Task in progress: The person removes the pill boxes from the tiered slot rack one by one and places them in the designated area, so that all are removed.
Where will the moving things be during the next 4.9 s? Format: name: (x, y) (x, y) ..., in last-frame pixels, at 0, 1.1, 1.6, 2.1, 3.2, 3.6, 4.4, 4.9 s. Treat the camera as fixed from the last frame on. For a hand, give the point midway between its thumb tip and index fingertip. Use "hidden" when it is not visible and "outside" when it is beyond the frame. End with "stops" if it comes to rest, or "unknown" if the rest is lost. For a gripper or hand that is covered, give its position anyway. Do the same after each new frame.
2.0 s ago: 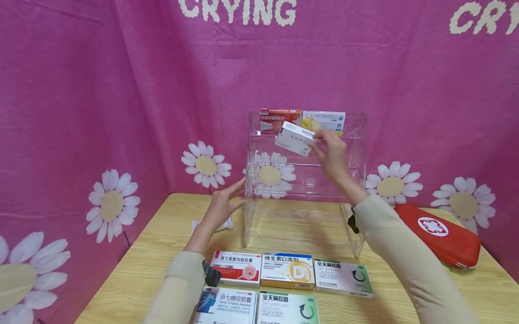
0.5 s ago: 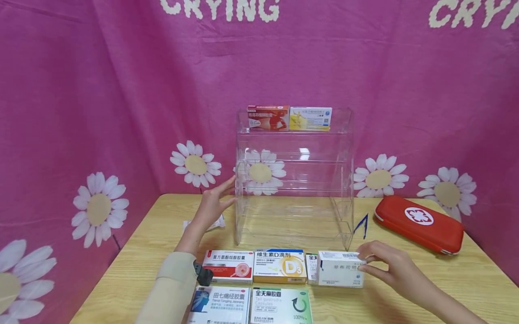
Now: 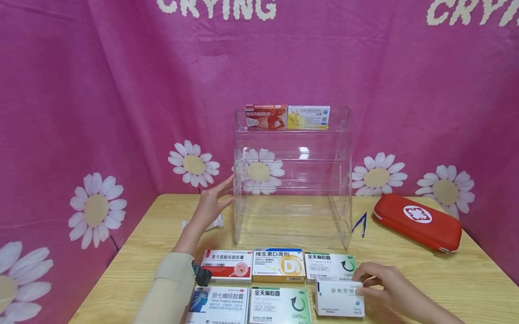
yellow and white pill box: (308, 117) (308, 117) (308, 117) (308, 117) (307, 118) (311, 109) (344, 122) (370, 183)
right hand: (352, 282) (350, 289) (346, 255) (337, 148) (326, 116) (329, 107) (366, 123) (392, 180)

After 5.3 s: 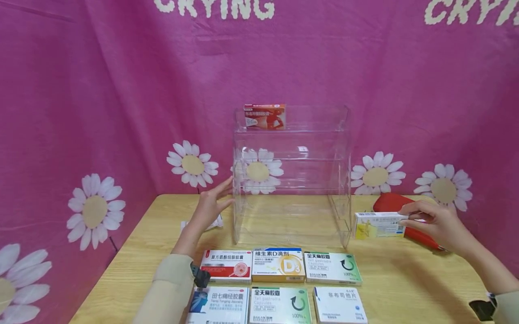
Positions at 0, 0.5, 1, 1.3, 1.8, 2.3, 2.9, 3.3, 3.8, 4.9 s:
yellow and white pill box: (381, 225) (388, 256) (386, 266) (385, 267) (382, 272) stops
red and orange pill box: (264, 116) (264, 116) (264, 116) (264, 116) (264, 116) (264, 116) (264, 116) (264, 116) (265, 117) (310, 107)
right hand: (399, 219) (401, 244) (395, 252) (393, 255) (391, 248) (365, 192) (317, 135) (291, 116) (282, 114) (333, 113)

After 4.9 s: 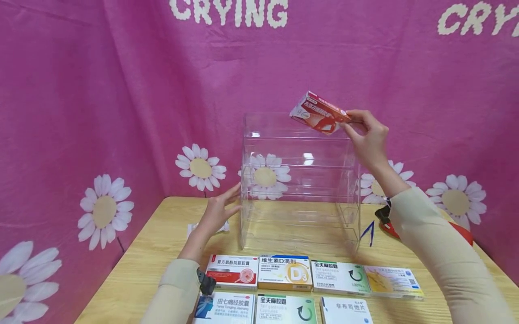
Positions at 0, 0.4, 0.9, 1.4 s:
red and orange pill box: (319, 113) (349, 140) (376, 192) (396, 258)
right hand: (343, 120) (375, 147) (404, 197) (421, 254)

